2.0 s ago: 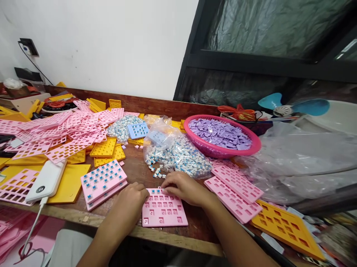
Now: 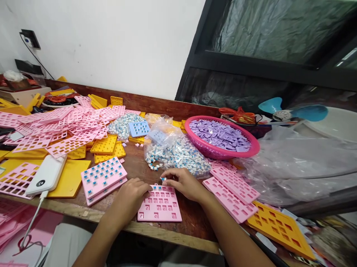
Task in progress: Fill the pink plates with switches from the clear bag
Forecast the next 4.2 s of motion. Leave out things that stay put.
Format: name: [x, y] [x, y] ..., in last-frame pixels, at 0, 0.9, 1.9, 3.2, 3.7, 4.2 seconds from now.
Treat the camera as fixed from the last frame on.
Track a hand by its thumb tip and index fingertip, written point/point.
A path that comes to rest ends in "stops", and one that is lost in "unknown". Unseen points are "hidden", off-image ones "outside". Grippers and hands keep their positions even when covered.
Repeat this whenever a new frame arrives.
small blue and white switch: [163, 179] [162, 188] [172, 190] [168, 190] [168, 190] hidden
left hand: [147, 192]/[152, 194] [147, 194]/[150, 195] [155, 194]/[161, 196] [154, 196]/[157, 197] [156, 169]/[158, 169] [148, 194]/[156, 193]
right hand: [163, 182]/[161, 180] [164, 190]/[160, 191] [175, 188]/[171, 187] [171, 190]/[171, 193] [166, 173]/[164, 174] [157, 197]/[160, 192]

